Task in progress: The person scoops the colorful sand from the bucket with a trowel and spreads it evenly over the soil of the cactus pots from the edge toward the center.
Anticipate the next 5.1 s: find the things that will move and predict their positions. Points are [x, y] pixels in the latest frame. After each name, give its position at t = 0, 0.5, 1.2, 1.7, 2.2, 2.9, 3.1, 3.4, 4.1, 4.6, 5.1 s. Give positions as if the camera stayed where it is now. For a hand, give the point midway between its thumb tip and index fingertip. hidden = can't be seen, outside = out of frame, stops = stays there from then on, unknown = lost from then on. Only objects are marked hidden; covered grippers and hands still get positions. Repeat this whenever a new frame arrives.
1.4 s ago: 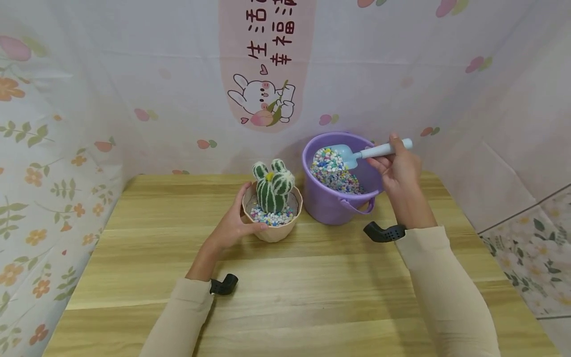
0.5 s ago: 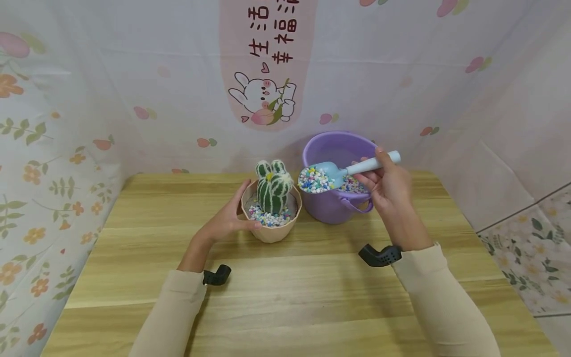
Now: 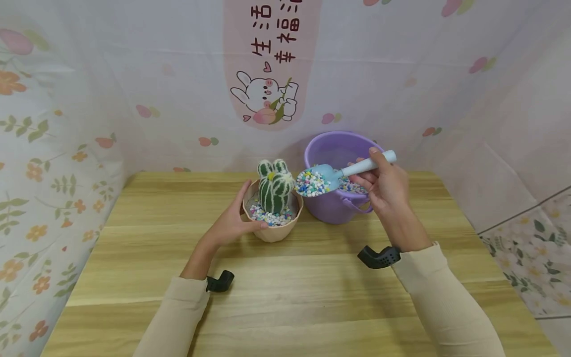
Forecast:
light blue plastic trowel: [342, 174] [338, 173] [333, 171] [334, 169] [334, 170] [335, 169] [334, 167] [334, 166] [331, 163] [330, 160] [328, 160]
right hand: [375, 150] [370, 148] [365, 144] [364, 142] [365, 141] [366, 140] [365, 138] [364, 137] [361, 136] [359, 134] [356, 134]

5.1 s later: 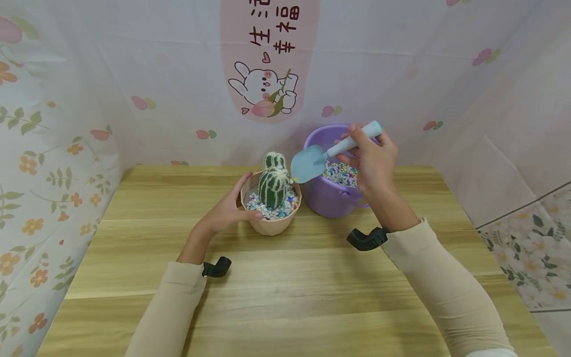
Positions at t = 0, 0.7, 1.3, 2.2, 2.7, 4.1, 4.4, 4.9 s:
light blue plastic trowel: [328, 154] [334, 148] [366, 135] [363, 150] [354, 150] [347, 154] [345, 156] [344, 159]
right hand: [356, 128] [365, 120] [401, 108] [381, 126] [368, 128] [365, 132] stops

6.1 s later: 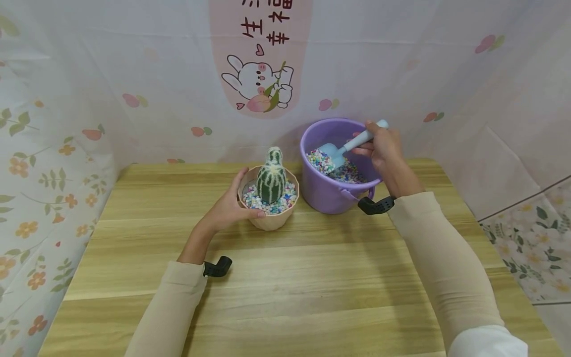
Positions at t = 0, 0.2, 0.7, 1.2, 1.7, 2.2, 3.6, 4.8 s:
light blue plastic trowel: [344, 150] [343, 149] [350, 143] [358, 139] [354, 142] [343, 148] [329, 156] [317, 160]
beige pot with cactus: [269, 196] [268, 196] [269, 197] [268, 196] [268, 196] [267, 196] [262, 195] [254, 196]
right hand: [371, 121] [372, 121] [382, 116] [391, 115] [390, 117] [377, 122] [358, 126] [344, 130]

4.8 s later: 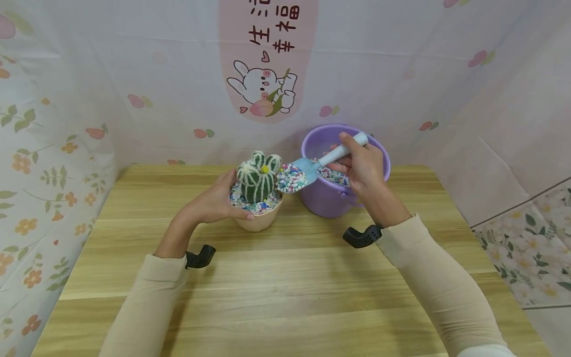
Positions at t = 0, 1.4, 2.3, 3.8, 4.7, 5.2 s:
light blue plastic trowel: [319, 164] [322, 168] [316, 179] [310, 173] [308, 168] [306, 164]
right hand: [345, 136] [351, 142] [347, 156] [335, 152] [331, 146] [324, 145]

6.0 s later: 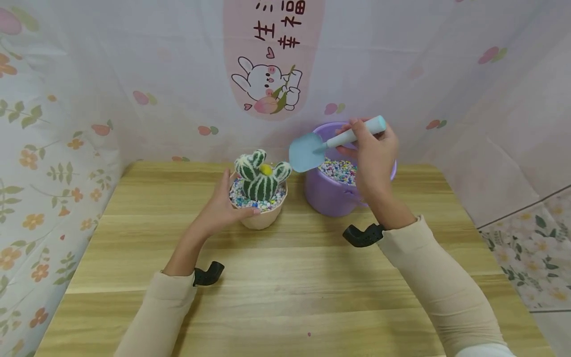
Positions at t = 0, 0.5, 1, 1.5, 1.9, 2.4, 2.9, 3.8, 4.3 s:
light blue plastic trowel: [328, 145] [358, 133] [367, 139] [368, 143] [362, 147] [355, 149] [354, 150] [353, 155] [352, 159]
right hand: [357, 120] [392, 106] [396, 111] [388, 117] [377, 123] [367, 128] [363, 132] [370, 132] [375, 132]

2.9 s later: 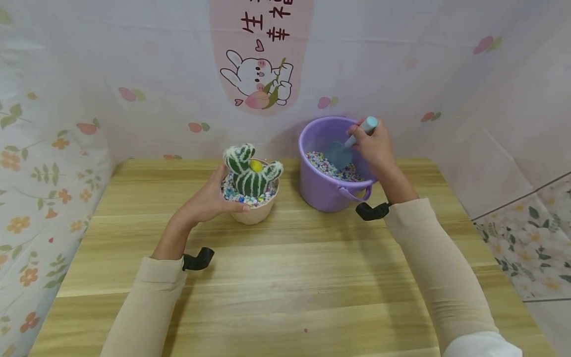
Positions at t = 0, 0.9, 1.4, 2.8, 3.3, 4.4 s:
right hand: [356, 127] [364, 126] [369, 126] [382, 117] [391, 116] [383, 125]

